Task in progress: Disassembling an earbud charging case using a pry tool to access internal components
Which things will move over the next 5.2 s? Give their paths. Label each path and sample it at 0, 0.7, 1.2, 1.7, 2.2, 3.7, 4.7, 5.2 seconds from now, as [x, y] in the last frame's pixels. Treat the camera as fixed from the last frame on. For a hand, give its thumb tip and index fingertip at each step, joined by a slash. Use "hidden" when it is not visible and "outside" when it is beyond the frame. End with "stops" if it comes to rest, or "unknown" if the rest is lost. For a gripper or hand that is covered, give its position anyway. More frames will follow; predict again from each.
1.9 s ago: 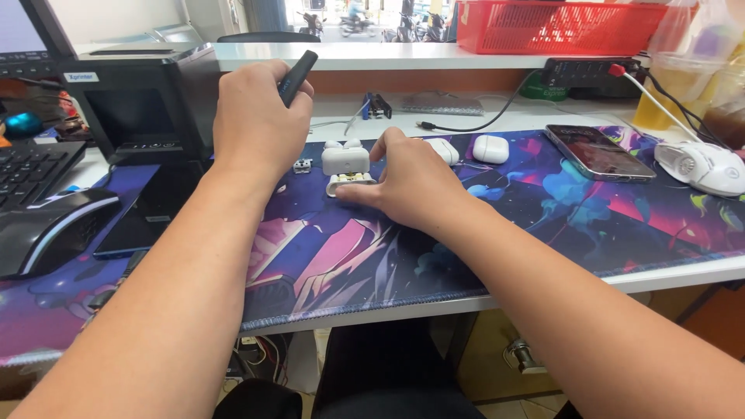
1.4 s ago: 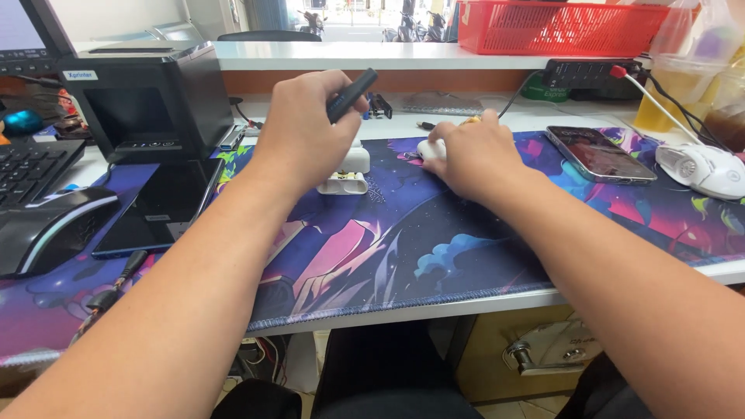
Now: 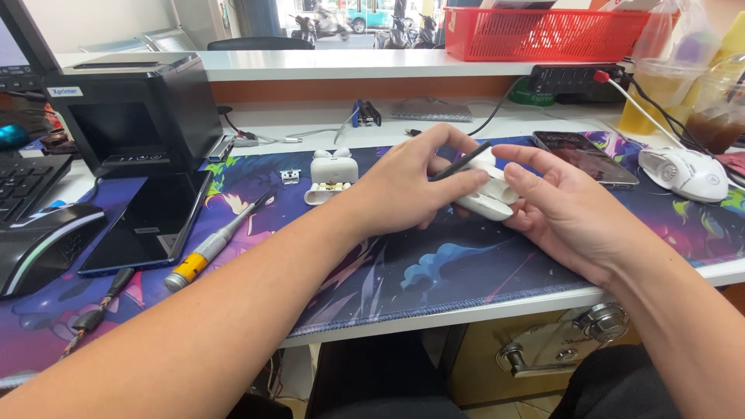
black iFixit pry tool: [461, 162] [460, 168] [425, 111] [433, 139] [442, 147] [447, 144] [440, 139] [424, 109]
white charging case body: [487, 192] [483, 171] [467, 177] [461, 189] [463, 191] [477, 205] [482, 220] [464, 216]
white charging case lid: [490, 207] [498, 190] [491, 185] [488, 195] [489, 194] [499, 200] [503, 200] [490, 192]
left hand: [484, 177]/[473, 161] [489, 179]/[456, 172] [442, 111]/[446, 149] [467, 133]/[468, 135] [474, 145]/[477, 148] [482, 140]/[481, 147] [476, 144]/[479, 138] [437, 80]/[452, 103]
right hand: [507, 168]/[493, 154] [514, 169]/[498, 158] [489, 180]/[484, 180] [480, 193]/[491, 184] [482, 189]/[491, 181] [495, 164]/[488, 184] [487, 178]/[482, 198] [464, 197]/[475, 187]

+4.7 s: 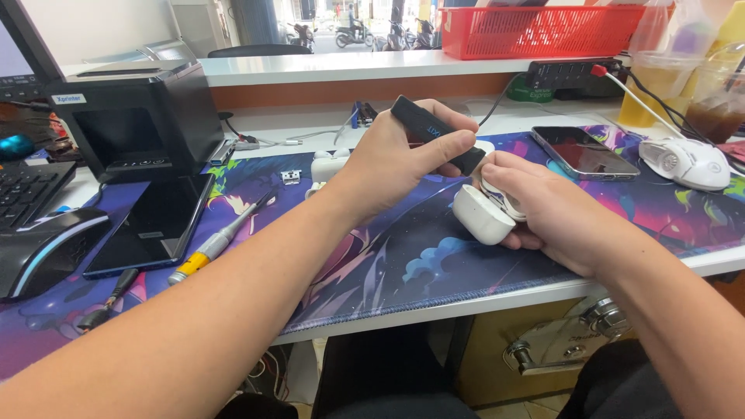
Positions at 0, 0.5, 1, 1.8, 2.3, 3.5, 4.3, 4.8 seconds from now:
black iFixit pry tool: [436, 135] [420, 106] [458, 162] [445, 135] [391, 100] [269, 64] [271, 65] [295, 87]
white charging case body: [482, 215] [464, 212] [462, 234] stops
white charging case lid: [503, 196] [490, 188] [504, 184] [471, 173] [431, 132] [373, 162] stops
left hand: [472, 138]/[475, 133] [432, 77]/[448, 99] [488, 202]/[477, 201] [466, 171]/[460, 150] [416, 116]/[415, 126] [276, 49]/[300, 59] [279, 57]/[305, 66] [310, 106]/[315, 115]
right hand: [486, 173]/[481, 193] [463, 192]/[474, 183] [499, 172]/[479, 161] [449, 155]/[439, 147] [432, 151]/[430, 126] [375, 140]/[365, 144] [367, 154]/[357, 139] [353, 152]/[350, 153]

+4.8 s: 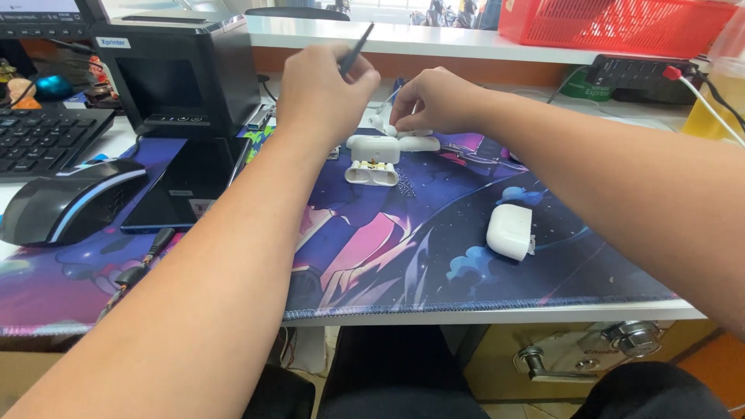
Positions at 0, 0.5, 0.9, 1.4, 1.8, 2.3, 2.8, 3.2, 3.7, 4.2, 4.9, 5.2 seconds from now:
black iFixit pry tool: [355, 52] [378, 92] [357, 99] [364, 100] [391, 31] [504, 130] [483, 117] [491, 100] [507, 117] [509, 116] [512, 123] [498, 123]
white charging case body: [510, 232] [510, 232] [510, 232] [510, 232] [509, 231] [511, 182] [566, 179] [566, 183] [561, 185] [561, 185] stops
small metal hinge: [532, 244] [532, 244] [532, 244] [532, 244] [539, 220] [548, 189] [557, 159] hidden hidden hidden hidden hidden
white earbud: [390, 130] [386, 129] [405, 131] stops
left hand: [368, 74]/[371, 85] [386, 130]/[377, 125] [363, 133]/[362, 129] [366, 132]/[366, 130] [404, 55]/[403, 64] [532, 182]/[519, 187] [512, 68]/[522, 136] [541, 100]/[537, 95] [561, 125]/[557, 122] [563, 122]/[558, 119] [566, 132]/[558, 129] [550, 126]/[542, 127]
right hand: [399, 130]/[396, 131] [391, 133]/[395, 133] [412, 135]/[402, 128] [424, 150]/[423, 140] [489, 247]/[465, 181] [513, 212]/[552, 137] [589, 152]/[563, 165] [545, 166]/[552, 174] [543, 166]/[540, 179] [542, 167]/[541, 182] [545, 161]/[541, 205] [544, 168]/[542, 215]

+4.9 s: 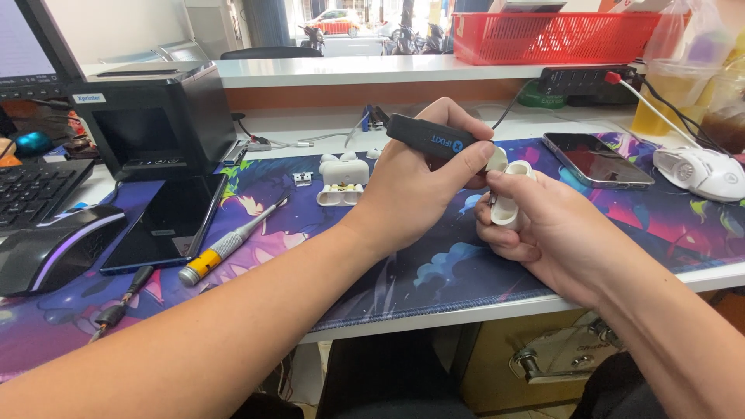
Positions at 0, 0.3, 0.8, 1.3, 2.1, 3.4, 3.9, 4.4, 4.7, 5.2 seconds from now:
black iFixit pry tool: [445, 142] [435, 142] [433, 140] [440, 138] [439, 122] [447, 140] [473, 144] [454, 133] [447, 137] [440, 107]
white charging case body: [510, 194] [511, 196] [510, 198] [509, 197] [490, 204] [505, 197] [498, 202] [495, 204] [492, 206] [516, 190]
small metal hinge: hidden hidden hidden hidden [491, 221] [517, 202] [510, 207] [506, 211] [503, 211] [520, 197]
left hand: [490, 145]/[485, 143] [478, 141]/[474, 142] [478, 141]/[474, 139] [490, 145]/[492, 136] [473, 149]/[477, 150] [495, 159]/[492, 161] [513, 167]/[508, 172] [500, 154]/[498, 155] [493, 150]/[492, 151] [446, 136]/[468, 142]
right hand: [485, 171]/[487, 211] [486, 178]/[490, 220] [482, 190]/[452, 189] [482, 187]/[464, 193] [481, 203]/[474, 202] [510, 165]/[470, 187] [506, 166]/[464, 176] [505, 161]/[462, 183] [503, 163]/[454, 174] [542, 167]/[508, 173]

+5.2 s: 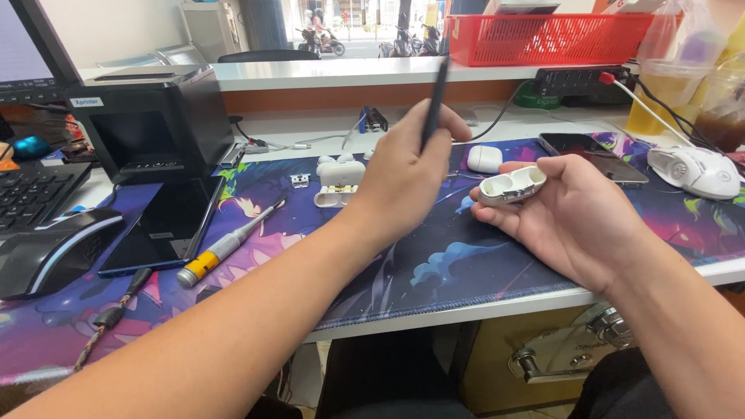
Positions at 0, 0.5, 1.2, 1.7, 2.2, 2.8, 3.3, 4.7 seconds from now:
black iFixit pry tool: [434, 105] [485, 169] [438, 127] [441, 182] [442, 179] [350, 85] [404, 122] [402, 139]
white charging case body: [511, 186] [506, 187] [520, 180] [528, 176] [489, 150] [385, 172] [405, 167] [405, 167]
case insert with green circuit board: [511, 182] [505, 183] [465, 169] [450, 200] [463, 214] [463, 214] [453, 210] [478, 197]
small metal hinge: [516, 194] [509, 194] hidden hidden hidden hidden hidden [388, 188]
left hand: [440, 133]/[462, 140] [488, 196]/[471, 188] [446, 164]/[442, 171] [426, 194]/[431, 192] [409, 193]/[429, 194] [347, 90]/[348, 105] [401, 131]/[411, 142] [403, 155]/[383, 161]
right hand: [536, 163]/[502, 170] [522, 165]/[478, 155] [535, 178]/[523, 168] [523, 164]/[528, 164] [489, 153]/[475, 125] [390, 179]/[377, 166] [437, 218]/[446, 188] [487, 208]/[484, 170]

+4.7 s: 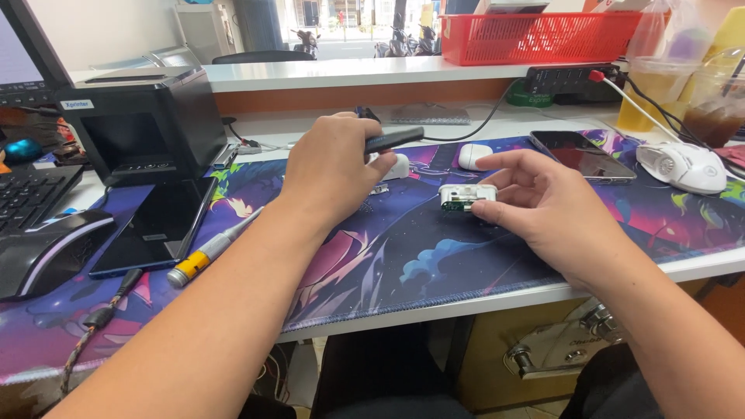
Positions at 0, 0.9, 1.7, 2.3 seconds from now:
black iFixit pry tool: [391, 140] [402, 118] [254, 188] hidden
silver and yellow screwdriver: [219, 244] [219, 244] [217, 245] [392, 148]
case insert with green circuit board: [467, 197] [474, 184] [455, 206] [455, 212]
left hand: [392, 155]/[374, 162] [411, 118]/[402, 145] [208, 238]/[208, 260] [421, 124]/[399, 97]
right hand: [475, 207]/[472, 170] [484, 184]/[483, 180] [467, 206]/[458, 203] [462, 212]/[461, 215]

